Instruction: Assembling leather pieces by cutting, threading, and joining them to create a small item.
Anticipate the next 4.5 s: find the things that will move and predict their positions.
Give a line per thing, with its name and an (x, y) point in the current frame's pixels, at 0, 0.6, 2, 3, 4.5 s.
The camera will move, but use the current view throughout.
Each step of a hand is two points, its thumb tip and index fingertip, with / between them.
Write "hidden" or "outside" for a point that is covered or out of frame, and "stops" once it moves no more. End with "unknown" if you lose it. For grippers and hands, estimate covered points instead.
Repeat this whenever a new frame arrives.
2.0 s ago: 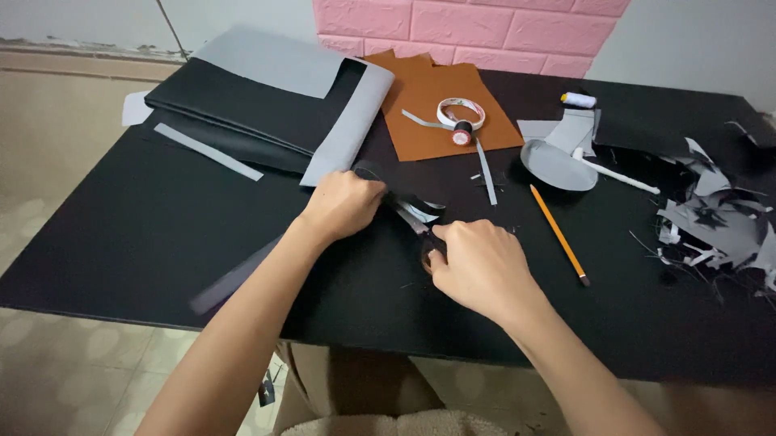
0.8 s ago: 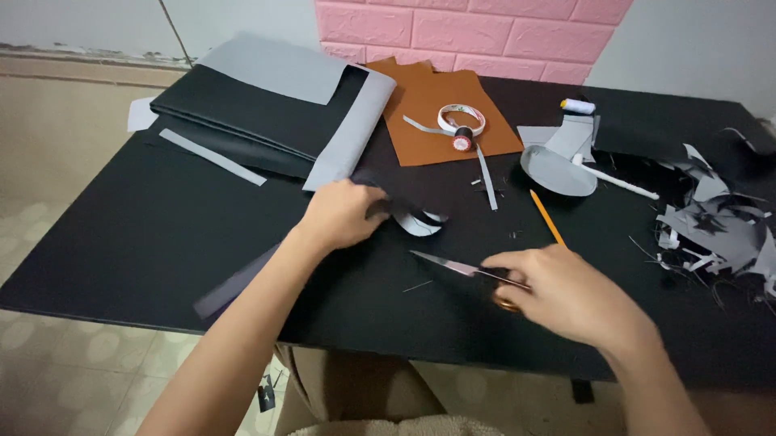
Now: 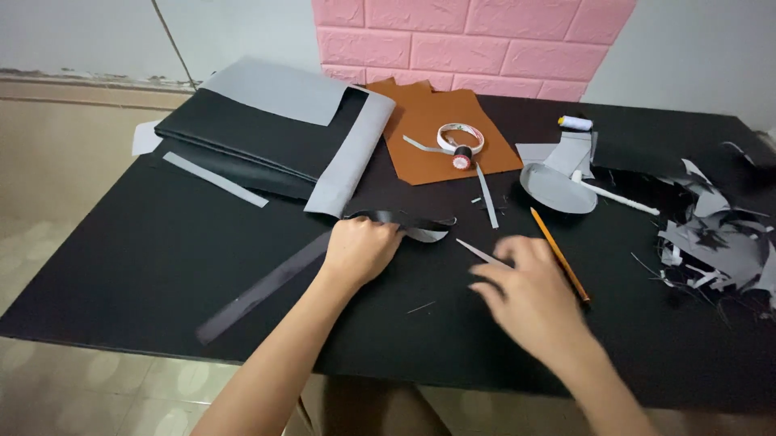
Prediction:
scissors with amber handles: (495, 262) (533, 276) stops
black leather heart piece with attached strip: (398, 223) (400, 224) (398, 183) (417, 191) (414, 189)
left hand: (399, 229)/(382, 244) (396, 238)/(382, 245) (390, 224)/(387, 196) (421, 233)/(439, 194) (403, 198)/(406, 197)
right hand: (476, 291)/(474, 270) (465, 274)/(460, 277) (431, 213)/(429, 211) (433, 222)/(461, 179) (442, 212)/(437, 193)

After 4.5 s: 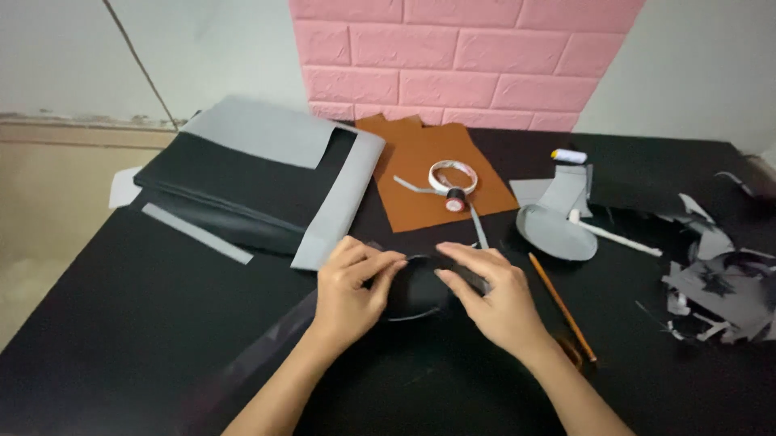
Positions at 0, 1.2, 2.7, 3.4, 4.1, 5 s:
black leather heart piece with attached strip: (412, 286) (383, 244) stops
black thread spool with red end: (455, 200) (433, 257) (439, 277) (458, 302) stops
left hand: (401, 259)/(405, 258) (417, 243)/(422, 225) (417, 249)/(420, 253) (437, 284)/(439, 281) (422, 266)/(421, 263) (413, 340)/(424, 336)
right hand: (443, 273)/(438, 251) (438, 275)/(431, 240) (438, 291)/(464, 251) (456, 300)/(442, 287) (437, 286)/(424, 279) (456, 251)/(445, 253)

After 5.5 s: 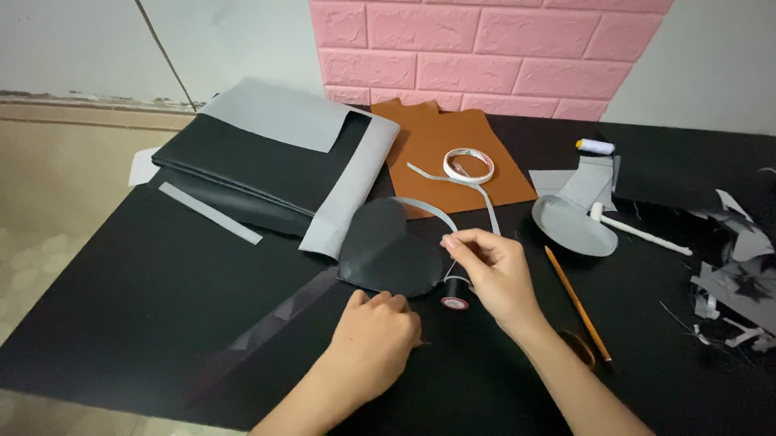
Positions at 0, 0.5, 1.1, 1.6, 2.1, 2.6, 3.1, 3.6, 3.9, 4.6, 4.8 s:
sewing needle: (423, 344) (442, 247) (456, 235) (455, 235) (456, 236) (457, 238) (456, 236) (457, 237) (464, 243) (446, 239) (453, 241)
left hand: (417, 342)/(410, 336) (438, 252)/(437, 246) (449, 233)/(463, 234) (448, 238)/(460, 241) (448, 237)/(460, 243) (449, 240)/(460, 245) (447, 239)/(457, 239) (449, 240)/(459, 239) (450, 244)/(461, 245) (436, 231)/(428, 208) (449, 239)/(432, 205)
right hand: (448, 243)/(438, 244) (458, 238)/(457, 227) (473, 243)/(465, 234) (466, 246)/(460, 234) (467, 245)/(461, 233) (469, 244)/(462, 240) (462, 247)/(459, 227) (465, 244)/(461, 223) (478, 240)/(469, 227) (459, 250)/(451, 237) (457, 254)/(442, 251)

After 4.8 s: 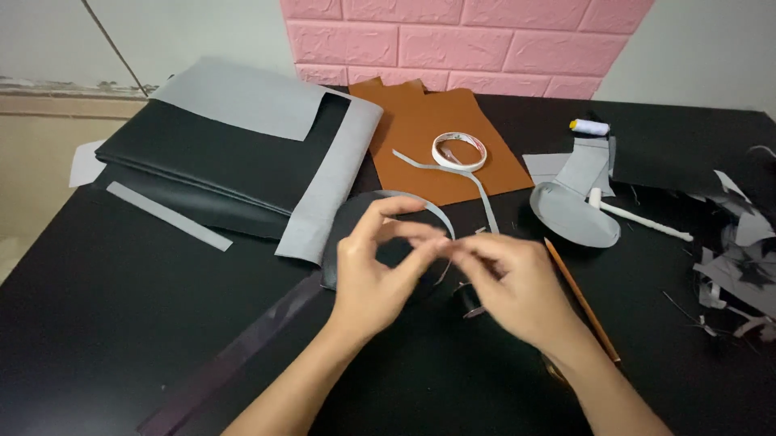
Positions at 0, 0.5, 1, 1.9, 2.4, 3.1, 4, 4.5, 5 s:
scissors with amber handles: (552, 366) (552, 366) (552, 366) (552, 366) (552, 366) (552, 366) (539, 356) (497, 337) (433, 313)
black thread spool with red end: (469, 300) (486, 289) (473, 277) (361, 213) (345, 253) (354, 266) (375, 237) (385, 229) (392, 236)
sewing needle: (451, 243) (552, 204) (670, 202) (666, 200) (631, 257) (639, 337) stops
left hand: (447, 243)/(426, 205) (481, 307)/(481, 271) (483, 291)/(468, 232) (375, 225)/(372, 201) (372, 249)/(369, 234) (374, 203)/(395, 211) (385, 220)/(388, 175) (396, 244)/(379, 175) (405, 243)/(383, 197)
right hand: (454, 257)/(438, 254) (563, 187)/(542, 195) (700, 183)/(679, 194) (639, 215)/(626, 209) (623, 269)/(614, 269) (622, 340)/(653, 307) (575, 371)/(541, 339) (486, 360)/(471, 321) (431, 325)/(408, 312)

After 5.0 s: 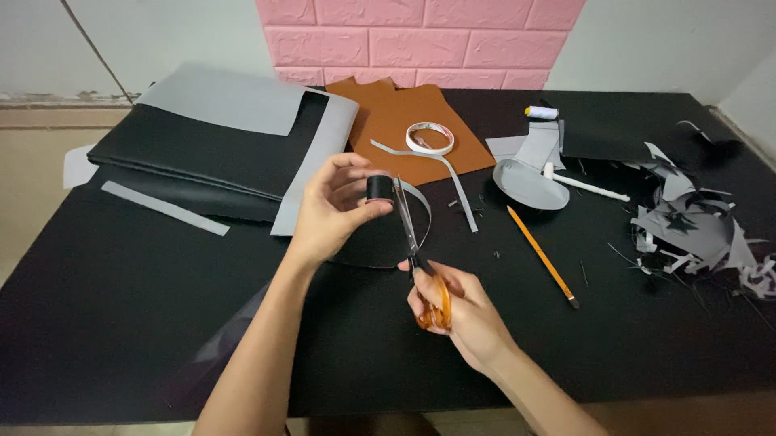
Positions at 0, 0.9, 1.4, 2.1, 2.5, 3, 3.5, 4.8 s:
scissors with amber handles: (417, 259) (462, 322) stops
black leather heart piece with attached strip: (378, 237) (378, 237) (378, 237) (378, 201) (374, 205) (376, 207) (386, 203) (359, 179)
black thread spool with red end: (380, 190) (373, 179) (445, 231) (597, 204) (583, 213) (588, 205) stops
left hand: (390, 208)/(368, 169) (380, 189)/(370, 162) (438, 254)/(434, 206) (422, 228)/(419, 209) (409, 222)/(413, 209) (390, 217)/(400, 207) (390, 201)/(397, 189) (415, 216)/(416, 210)
right hand: (416, 275)/(396, 270) (484, 347)/(473, 323) (464, 303)/(462, 233) (603, 188)/(603, 199) (600, 181)/(613, 173) (413, 230)/(415, 210) (433, 211)/(424, 212) (429, 227)/(414, 231)

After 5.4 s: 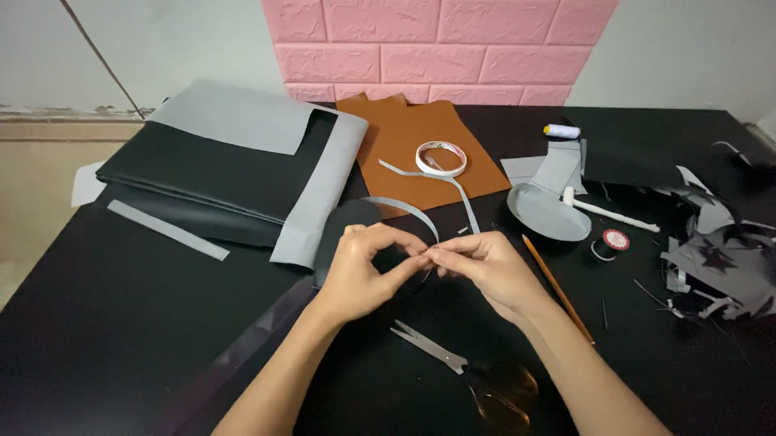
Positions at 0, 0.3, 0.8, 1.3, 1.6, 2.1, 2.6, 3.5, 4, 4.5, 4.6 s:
left hand: (425, 260)/(428, 252) (422, 254)/(420, 252) (415, 245)/(420, 252) (415, 241)/(413, 235) (425, 244)/(424, 240) (425, 245)/(434, 238) (420, 238)/(428, 237) (421, 244)/(430, 241) (448, 265)/(449, 274) (441, 270)/(446, 270) (441, 271)/(445, 269)
right hand: (433, 255)/(422, 253) (432, 252)/(421, 247) (431, 251)/(425, 243) (434, 243)/(420, 241) (438, 244)/(425, 242) (438, 242)/(423, 240) (439, 243)/(422, 244) (435, 249)/(426, 233) stops

